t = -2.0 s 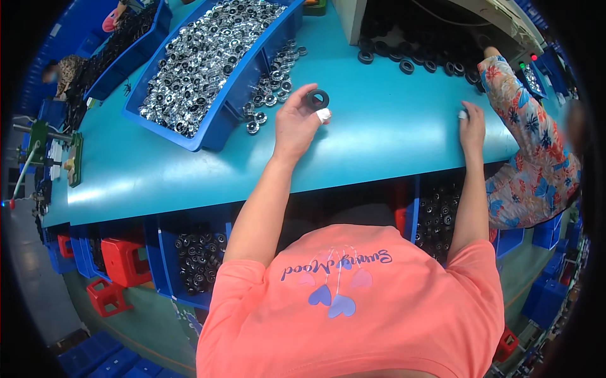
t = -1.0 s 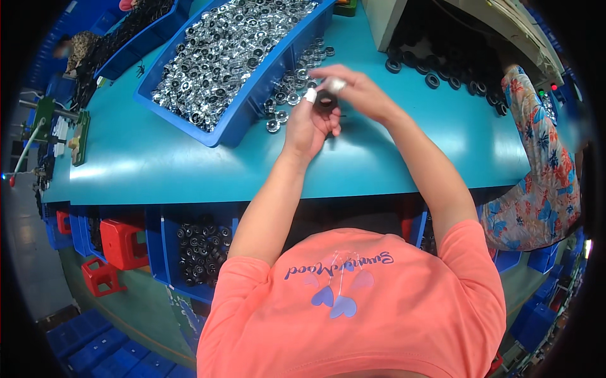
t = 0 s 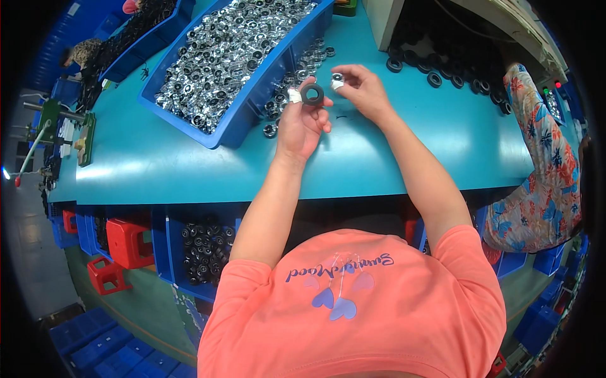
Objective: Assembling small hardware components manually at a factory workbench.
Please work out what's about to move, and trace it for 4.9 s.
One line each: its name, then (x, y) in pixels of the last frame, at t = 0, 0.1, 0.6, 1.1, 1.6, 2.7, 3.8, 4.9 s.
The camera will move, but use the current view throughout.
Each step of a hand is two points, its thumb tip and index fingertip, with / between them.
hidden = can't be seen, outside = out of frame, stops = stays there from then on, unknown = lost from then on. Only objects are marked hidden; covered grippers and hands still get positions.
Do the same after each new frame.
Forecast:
chrome wheel hub: (337, 77) (340, 75) (332, 81) (327, 89) (328, 88) (326, 92) (317, 91) (313, 93)
left hand: (294, 91)/(313, 80) (294, 90)/(312, 81) (292, 89)/(311, 79) (293, 90)/(309, 80) (292, 90)/(309, 80) (290, 91)/(307, 81) (295, 89)/(310, 80) (314, 94)/(315, 81)
right hand: (334, 89)/(332, 73) (339, 87)/(335, 71) (335, 94)/(327, 77) (329, 100)/(325, 84) (330, 99)/(325, 83) (330, 104)/(327, 86) (325, 100)/(325, 93) (323, 97)/(318, 86)

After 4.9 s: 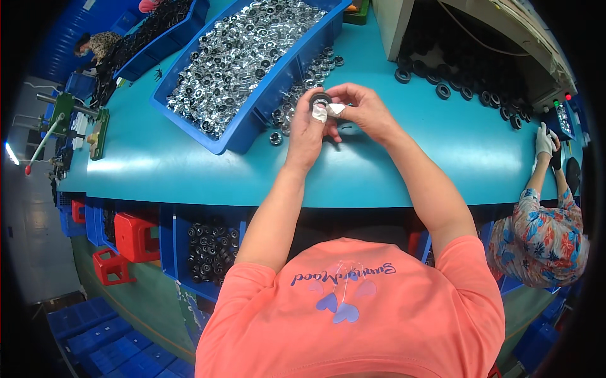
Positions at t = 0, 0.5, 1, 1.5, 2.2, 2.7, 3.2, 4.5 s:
left hand: (320, 105)/(323, 92) (318, 107)/(319, 97) (319, 104)/(322, 94) (317, 102)/(320, 90) (312, 100)/(318, 92) (317, 101)/(317, 93) (320, 103)/(321, 92) (335, 118)/(325, 89)

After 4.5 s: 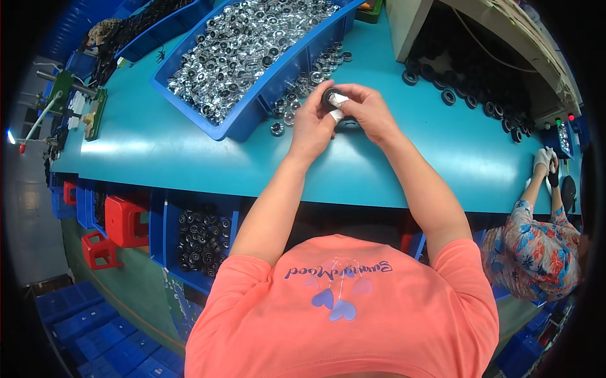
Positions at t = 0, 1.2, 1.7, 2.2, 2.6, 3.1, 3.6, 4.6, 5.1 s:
chrome wheel hub: (333, 98) (334, 102) (325, 96) (321, 97) (329, 105) (331, 107) (322, 100) (330, 102) (323, 104)
left hand: (339, 113)/(331, 83) (337, 112)/(329, 91) (340, 106)/(324, 89) (339, 104)/(320, 88) (322, 100)/(330, 96) (320, 99)/(330, 95) (312, 94)/(323, 90) (307, 95)/(342, 110) (310, 96)/(337, 114)
right hand: (338, 102)/(331, 91) (337, 104)/(328, 92) (346, 103)/(331, 84) (344, 100)/(330, 86) (342, 112)/(330, 98) (334, 112)/(332, 107) (333, 112)/(327, 100) (328, 119)/(323, 92) (336, 105)/(322, 96)

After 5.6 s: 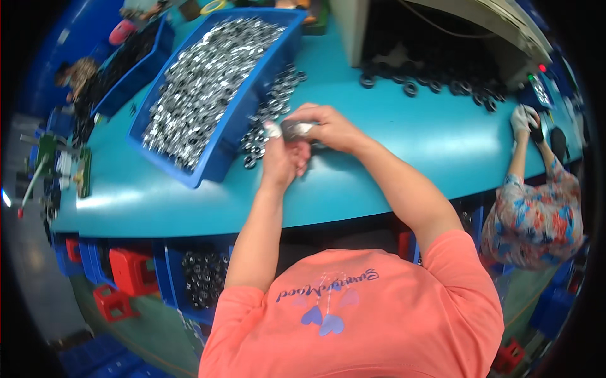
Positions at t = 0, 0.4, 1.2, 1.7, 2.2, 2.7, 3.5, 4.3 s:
black rubber toy tire: (292, 129) (203, 251) hidden hidden hidden hidden hidden hidden
black rubber toy tire: (367, 81) (341, 99) (289, 137) (282, 140) (279, 144) (275, 146) (273, 144) (265, 143)
left hand: (265, 124)/(302, 135) (198, 243)/(206, 238) (286, 150)/(279, 126) (282, 154)/(272, 131) (290, 159)/(270, 137) (287, 158)/(265, 138) (282, 155)/(265, 135) (245, 148)/(266, 135)
right hand: (297, 131)/(285, 124) (348, 84)/(353, 78) (301, 148)/(300, 129) (291, 136)/(282, 121) (287, 145)/(272, 135) (288, 145)/(277, 138) (288, 147)/(278, 138) (284, 147)/(273, 135)

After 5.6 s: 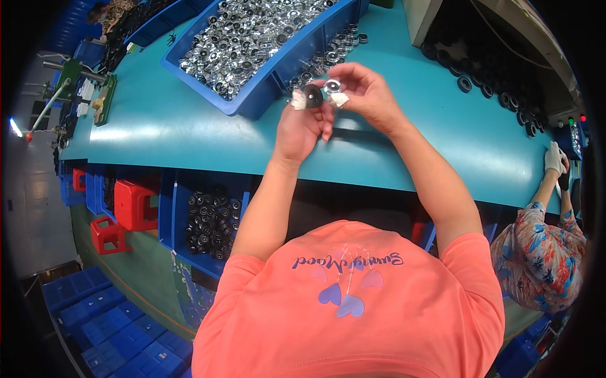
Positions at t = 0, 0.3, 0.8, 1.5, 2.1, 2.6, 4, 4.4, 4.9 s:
left hand: (298, 91)/(325, 85) (284, 91)/(314, 76) (290, 90)/(318, 79) (286, 90)/(315, 80) (283, 89)/(314, 80) (283, 90)/(315, 81) (286, 90)/(315, 82) (286, 90)/(315, 82) (309, 98)/(318, 86)
right hand: (334, 100)/(328, 75) (337, 98)/(330, 74) (342, 96)/(333, 75) (343, 91)/(331, 75) (341, 91)/(329, 77) (339, 92)/(328, 79) (340, 94)/(327, 81) (342, 97)/(327, 82) (330, 107)/(327, 90)

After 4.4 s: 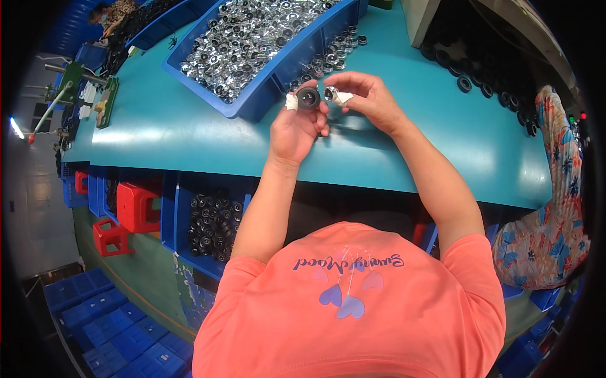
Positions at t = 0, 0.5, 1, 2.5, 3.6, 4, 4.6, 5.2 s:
chrome wheel hub: (330, 94) (324, 99) (334, 94) (321, 99) (315, 102) (319, 101) (315, 98) (320, 95)
left hand: (286, 93)/(315, 85) (309, 101)/(318, 89) (300, 97)/(313, 88) (310, 98)/(325, 93) (317, 99)/(319, 88) (319, 98)/(322, 88) (316, 96)/(319, 86) (320, 94)/(321, 83)
right hand: (341, 100)/(327, 84) (330, 110)/(327, 93) (332, 100)/(331, 86) (327, 111)/(328, 105) (326, 105)/(321, 94) (327, 102)/(322, 93) (327, 101)/(322, 93) (330, 94)/(324, 88)

